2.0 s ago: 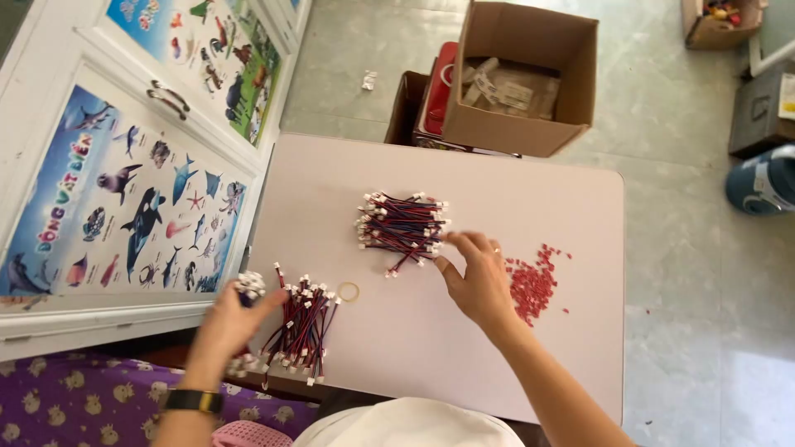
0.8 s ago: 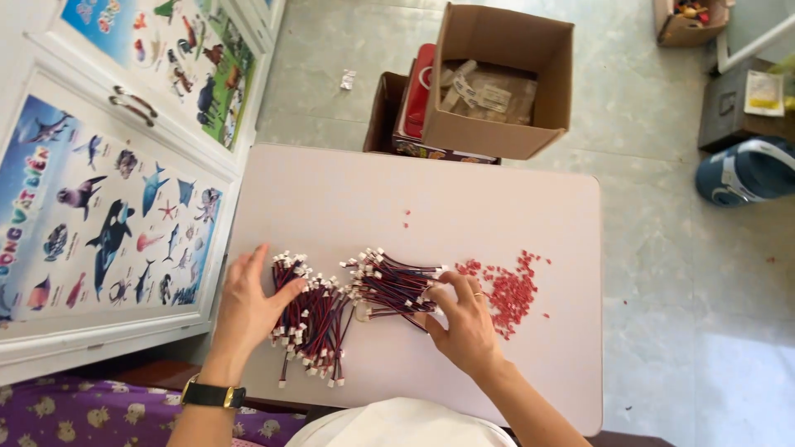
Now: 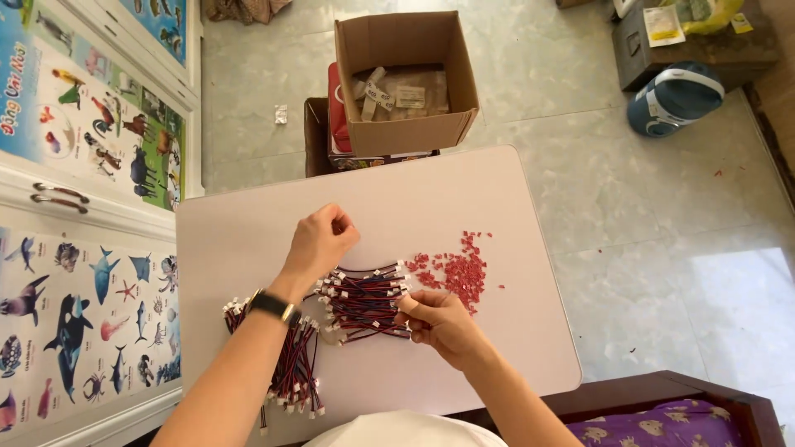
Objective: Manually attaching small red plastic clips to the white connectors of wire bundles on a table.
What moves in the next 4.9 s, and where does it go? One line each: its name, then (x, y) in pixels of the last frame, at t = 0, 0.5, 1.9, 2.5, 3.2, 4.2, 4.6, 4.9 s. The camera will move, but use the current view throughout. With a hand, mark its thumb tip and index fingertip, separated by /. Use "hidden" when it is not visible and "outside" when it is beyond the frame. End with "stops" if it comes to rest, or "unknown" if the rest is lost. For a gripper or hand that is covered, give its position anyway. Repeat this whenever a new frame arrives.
small bunch of wires with white connectors: hidden hidden hidden (340, 239) (344, 229) (367, 243) (417, 250) (406, 232)
left hand: (351, 232)/(348, 235) (391, 313)/(397, 305) (390, 301)/(391, 288) (347, 249)/(346, 245) (348, 236)/(348, 232) (379, 255)/(377, 258) (417, 256)/(415, 253) (407, 239)/(406, 240)
right hand: (405, 300)/(400, 307) (398, 321)/(409, 284) (396, 293)/(392, 297) (405, 314)/(407, 307) (427, 301)/(424, 290) (414, 312)/(408, 315) (430, 317)/(423, 313) (437, 308)/(429, 308)

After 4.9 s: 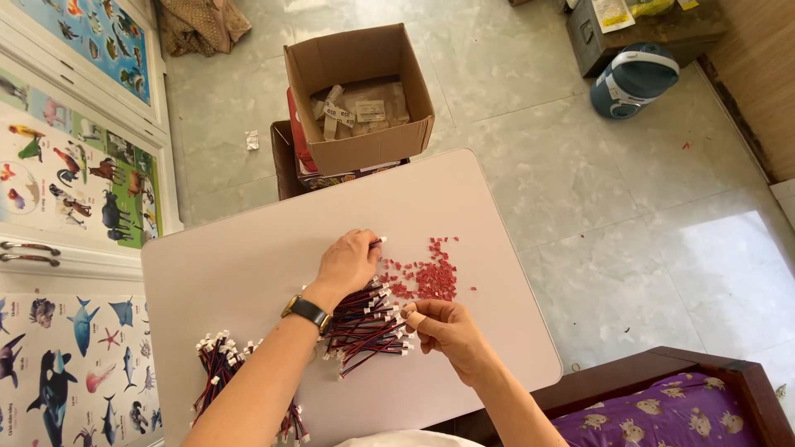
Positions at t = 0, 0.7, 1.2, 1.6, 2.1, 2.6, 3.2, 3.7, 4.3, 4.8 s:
small bunch of wires with white connectors: (374, 243) (375, 283) (361, 292) (360, 299) (353, 306) (330, 287) (354, 245) (383, 244) (344, 241) (352, 273)
left hand: (375, 250)/(375, 251) (393, 293)/(399, 287) (379, 300)/(389, 292) (377, 304)/(385, 295) (378, 307)/(384, 302) (340, 296)/(347, 297) (358, 255)/(360, 255) (383, 255)/(380, 253) (364, 256)/(363, 246) (369, 281)/(375, 277)
right hand: (408, 316)/(402, 316) (403, 283)/(396, 288) (391, 291)/(384, 297) (391, 295)/(396, 270) (389, 296)/(381, 294) (386, 269)/(384, 268) (388, 276)/(388, 273) (398, 281)/(397, 281) (379, 275)/(382, 275) (381, 275)/(394, 261)

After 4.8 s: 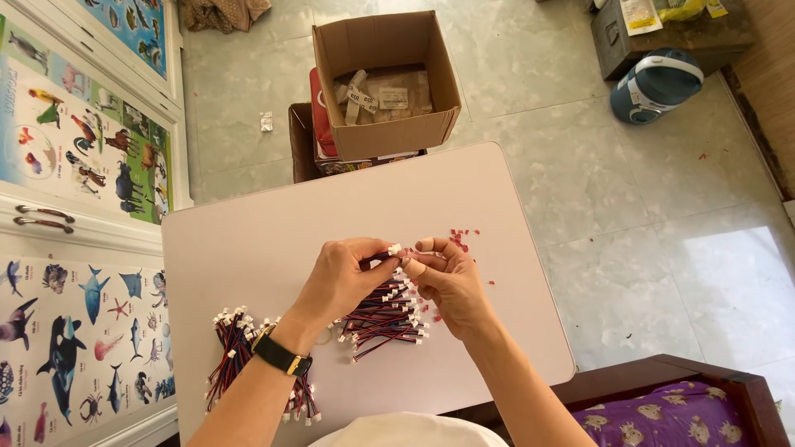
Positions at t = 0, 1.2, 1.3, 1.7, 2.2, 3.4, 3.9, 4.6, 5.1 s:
small bunch of wires with white connectors: (379, 256) (376, 220) (397, 216) (492, 219) (437, 243) (381, 248) (382, 260) (387, 264) (368, 245)
left hand: (395, 265)/(401, 261) (384, 225)/(386, 234) (404, 233)/(402, 230) (477, 214)/(477, 219) (445, 251)/(441, 253) (397, 257)/(406, 249) (400, 265)/(404, 264) (388, 267)/(404, 258) (397, 268)/(398, 266)
right hand: (406, 260)/(418, 248) (402, 264)/(404, 265) (408, 263)/(409, 264) (439, 296)/(434, 286) (451, 254)/(444, 254) (418, 250)/(407, 253) (415, 250)/(406, 258) (409, 254)/(404, 262) (406, 261)/(401, 268)

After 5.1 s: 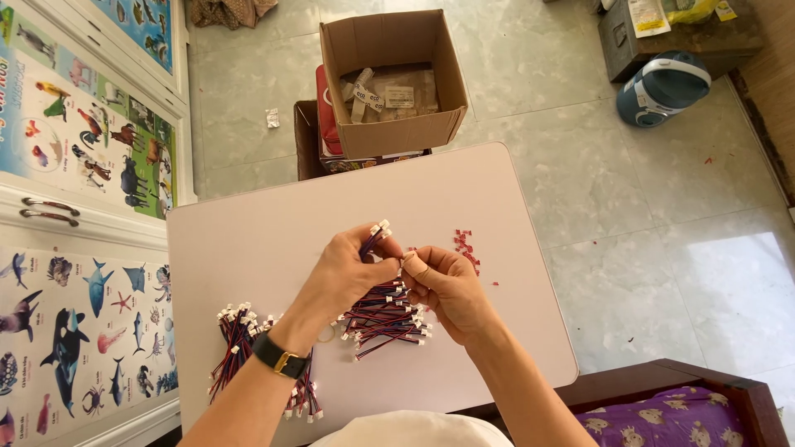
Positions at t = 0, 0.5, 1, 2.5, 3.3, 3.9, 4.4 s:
small bunch of wires with white connectors: (371, 241) (343, 226) (416, 241) (412, 258) (402, 262) (373, 247) (412, 242)
single red and black wire with white connectors: hidden (379, 254) (483, 260) hidden hidden hidden hidden
left hand: (400, 264)/(401, 262) (354, 235)/(360, 251) (415, 251)/(408, 251) (425, 265)/(433, 263) (424, 270)/(429, 268) (385, 253)/(389, 270) (410, 250)/(408, 243)
right hand: (409, 257)/(404, 264) (409, 256)/(405, 255) (520, 279)/(520, 268) (440, 260)/(436, 263) (438, 257)/(430, 263) (397, 303)/(392, 299) (397, 314)/(402, 303)

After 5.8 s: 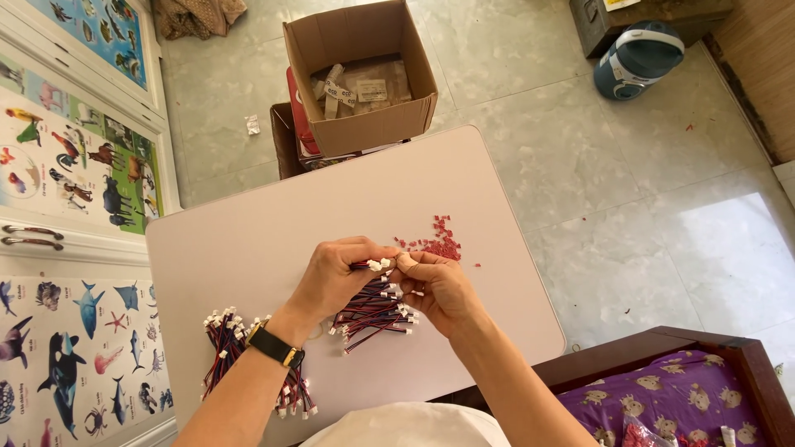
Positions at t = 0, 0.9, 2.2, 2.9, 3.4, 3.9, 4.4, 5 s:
small bunch of wires with white connectors: (368, 266) (365, 254) (353, 268) (361, 275) (366, 259) (376, 228) (396, 233) (393, 239)
left hand: (384, 266)/(397, 256) (398, 278)/(406, 257) (372, 280)/(376, 281) (395, 275)/(393, 281) (388, 278)/(393, 272) (375, 239)/(377, 229) (390, 239)/(390, 233) (393, 247)/(392, 250)
right hand: (402, 258)/(400, 262) (387, 264)/(385, 266) (391, 285)/(401, 264) (395, 270)/(391, 274) (390, 266)/(389, 266) (397, 295)/(394, 289) (390, 294)/(392, 284) (407, 261)/(403, 262)

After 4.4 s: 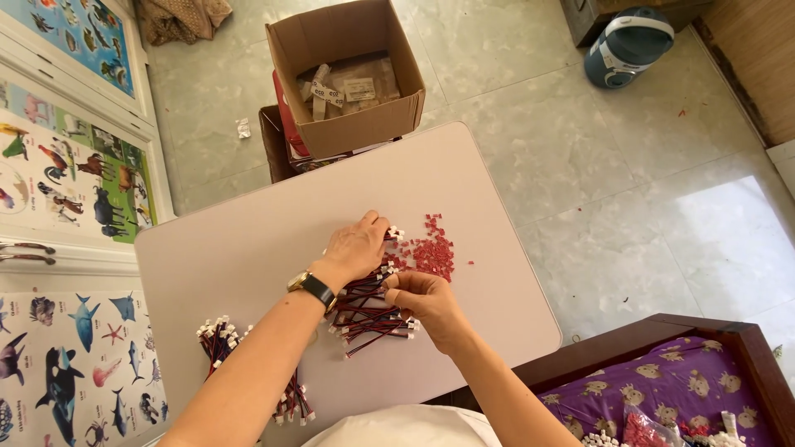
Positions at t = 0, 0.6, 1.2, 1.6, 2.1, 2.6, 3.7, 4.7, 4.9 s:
small bunch of wires with white connectors: (389, 235) (385, 242) (362, 275) (357, 275) (353, 275) (351, 280) (353, 293) (332, 265) (314, 243)
left hand: (383, 241)/(383, 235) (386, 249)/(385, 252) (388, 276)/(389, 280) (384, 276)/(386, 276) (385, 278)/(385, 278) (378, 283)/(379, 281) (372, 293)/(378, 291) (345, 268)/(355, 283) (334, 246)/(343, 262)
right hand: (385, 297)/(386, 286) (400, 263)/(397, 264) (395, 263)/(392, 271) (390, 265)/(388, 271) (393, 266)/(385, 265) (388, 273)/(383, 273) (388, 282)/(385, 284) (405, 298)/(402, 296) (402, 310)/(401, 309)

